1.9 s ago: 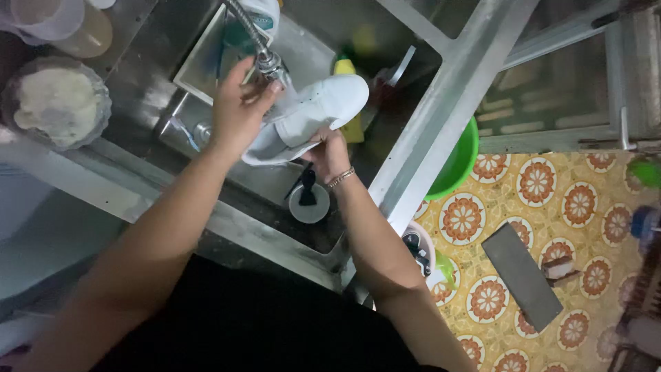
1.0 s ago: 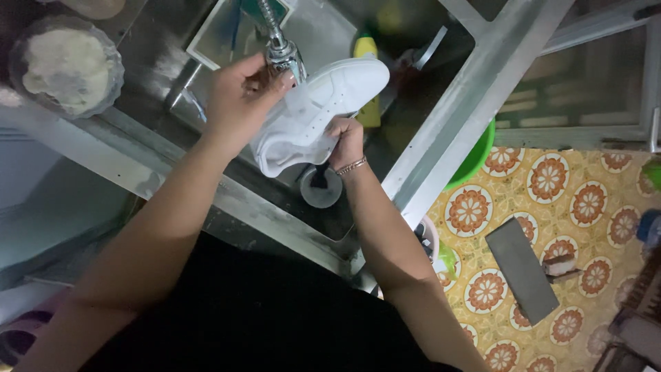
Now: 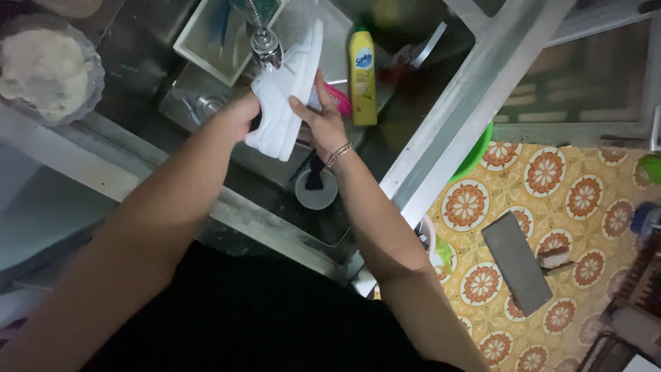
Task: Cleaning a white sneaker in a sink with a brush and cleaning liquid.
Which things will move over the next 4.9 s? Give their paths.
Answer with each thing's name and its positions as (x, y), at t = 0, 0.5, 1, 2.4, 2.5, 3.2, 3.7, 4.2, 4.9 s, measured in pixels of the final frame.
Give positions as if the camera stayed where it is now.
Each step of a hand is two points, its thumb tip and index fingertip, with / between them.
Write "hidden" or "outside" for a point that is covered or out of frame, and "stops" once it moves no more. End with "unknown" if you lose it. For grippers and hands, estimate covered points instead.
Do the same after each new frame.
white sneaker: (287, 95) (301, 84) (308, 89) (298, 71) (300, 71) (357, 52) (323, 95) (268, 155) (226, 141)
left hand: (275, 79)/(291, 90) (309, 138)/(303, 131) (283, 88)/(302, 91) (279, 80)/(281, 80) (272, 78)/(279, 75) outside (274, 87)/(273, 109) (243, 185)/(267, 179) (174, 170)/(205, 168)
right hand: (293, 101)/(319, 71) (318, 88)/(304, 87) (320, 97)/(305, 87) (316, 71)/(309, 72) (317, 73)/(313, 76) (376, 72)/(371, 75) (357, 107)/(342, 111) (275, 210)/(298, 179) (273, 136)/(280, 127)

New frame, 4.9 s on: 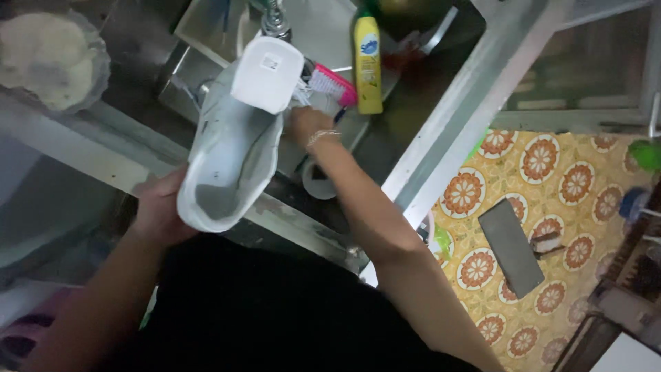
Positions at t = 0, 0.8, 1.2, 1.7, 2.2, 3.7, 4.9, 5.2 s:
white sneaker: (240, 134) (270, 125) (276, 106) (305, 111) (363, 110) (361, 104) (365, 101) (366, 111)
black scrubbing brush: (337, 153) (337, 153) (346, 157) (355, 161) (386, 190) (388, 128) (382, 133) (386, 135)
white-handled brush: hidden (334, 155) (302, 137) (267, 118) stops
left hand: (187, 164)/(218, 162) (216, 164)/(244, 157) (226, 114)/(264, 108) (256, 118)/(288, 111) (320, 107)/(356, 107) (318, 96)/(345, 94) (321, 99)/(349, 101) (325, 105)/(353, 107)
right hand: (283, 129)/(290, 119) (330, 176)/(339, 151) (310, 151)/(307, 131) (369, 167)/(371, 158) (385, 224)/(402, 191) (376, 152)/(382, 135) (366, 165)/(374, 144) (375, 160)/(386, 138)

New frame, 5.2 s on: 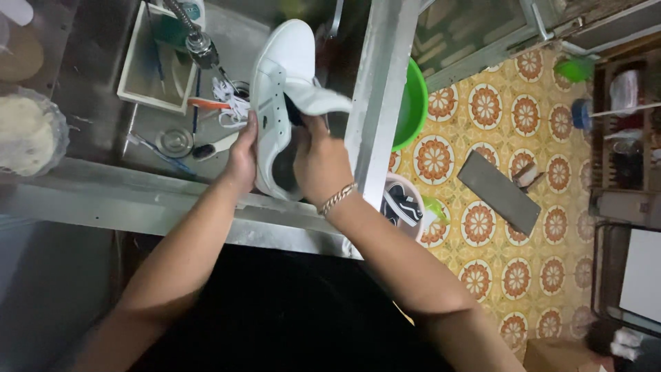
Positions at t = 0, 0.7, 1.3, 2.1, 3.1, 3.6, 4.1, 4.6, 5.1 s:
white sneaker: (285, 106) (287, 103) (278, 101) (262, 90) (273, 93) (288, 115) (275, 98) (288, 106) (277, 97)
black scrubbing brush: (294, 112) (296, 110) (292, 111) (270, 148) (281, 153) (303, 122) (283, 154) (301, 121) (287, 153)
left hand: (246, 113)/(274, 108) (246, 112)/(273, 104) (236, 107)/(264, 100) (226, 100)/(256, 91) (241, 106)/(268, 102) (251, 112)/(274, 110) (247, 110)/(273, 106) (252, 117)/(272, 112) (243, 107)/(268, 102)
right hand: (299, 138)/(301, 116) (302, 133)/(302, 111) (301, 134)/(297, 122) (287, 168)/(284, 146) (294, 164)/(294, 149) (303, 142)/(305, 132) (298, 155)/(297, 144) (304, 149)/(308, 138) (303, 159)/(303, 146)

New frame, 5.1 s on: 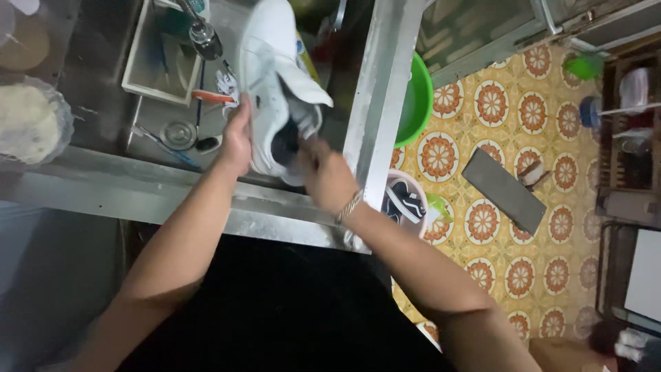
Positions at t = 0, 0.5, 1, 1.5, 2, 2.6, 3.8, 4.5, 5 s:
white sneaker: (277, 88) (282, 91) (285, 99) (277, 91) (255, 91) (241, 99) (277, 114) (278, 116) (283, 121)
black scrubbing brush: (287, 145) (286, 151) (301, 121) (279, 152) (310, 142) hidden (308, 143) (302, 147) (306, 153)
left hand: (242, 98)/(268, 93) (245, 96)/(272, 91) (249, 101)/(272, 97) (241, 97)/(270, 95) (220, 93)/(247, 83) (191, 93)/(233, 81) (252, 110)/(275, 118) (255, 107)/(278, 116) (261, 111)/(282, 119)
right hand: (303, 151)/(303, 138) (302, 164)/(299, 144) (304, 144)/(304, 130) (294, 165)/(293, 144) (344, 171)/(339, 169) (285, 171)/(289, 173) (345, 169)/(327, 144) (331, 170)/(316, 150) (330, 171)/(324, 165)

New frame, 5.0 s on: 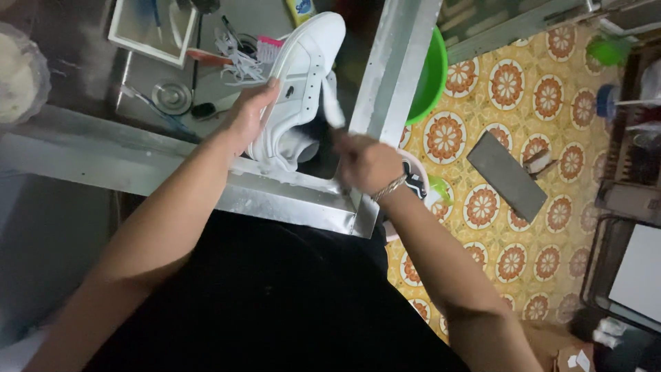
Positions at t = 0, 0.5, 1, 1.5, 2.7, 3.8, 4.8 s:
white sneaker: (295, 93) (294, 90) (298, 95) (300, 91) (301, 93) (285, 77) (277, 71)
black scrubbing brush: (318, 130) (298, 150) (332, 112) (326, 126) (331, 114) (304, 133) (314, 104)
left hand: (271, 79)/(294, 90) (273, 78)/(294, 85) (275, 81)/(295, 90) (273, 78)/(294, 89) (275, 77)/(297, 89) (247, 70)/(261, 79) (242, 60)/(267, 65)
right hand: (343, 151)/(337, 145) (323, 172)/(314, 156) (346, 136)/(344, 126) (349, 145)/(342, 130) (347, 143)/(353, 137) (335, 162)/(323, 139) (345, 132)/(329, 107)

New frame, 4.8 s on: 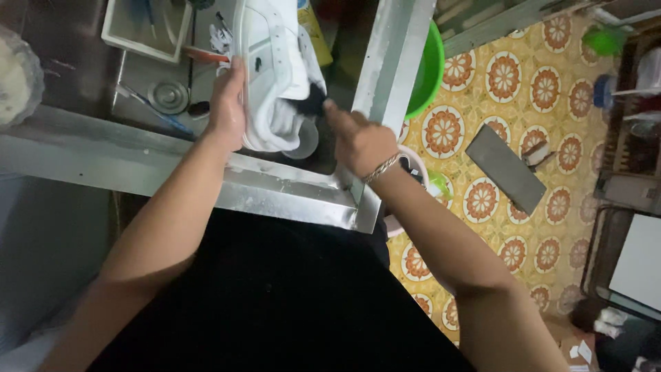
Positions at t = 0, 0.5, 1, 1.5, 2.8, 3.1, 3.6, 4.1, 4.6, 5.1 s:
white sneaker: (273, 70) (268, 65) (277, 72) (264, 67) (285, 81) (269, 66) (267, 67) (286, 79) (271, 73) (254, 63)
black scrubbing brush: (311, 102) (285, 128) (312, 112) (282, 127) (313, 134) (289, 151) (293, 93) (308, 125) (288, 154) (364, 66)
left hand: (238, 60)/(262, 65) (237, 65)/(248, 58) (235, 65)/(257, 64) (231, 63)/(247, 66) (245, 71)/(268, 71) (233, 65)/(246, 59) (235, 66)/(248, 62) (247, 72)/(259, 67) (232, 66)/(234, 52) (214, 59)/(229, 47)
right hand: (343, 129)/(327, 104) (302, 137)/(298, 137) (338, 131)/(332, 118) (299, 139)/(297, 140) (359, 156)/(337, 138) (310, 165)/(306, 163) (311, 116)/(308, 118) (342, 150)/(327, 127) (305, 173)/(304, 167) (381, 110)/(378, 109)

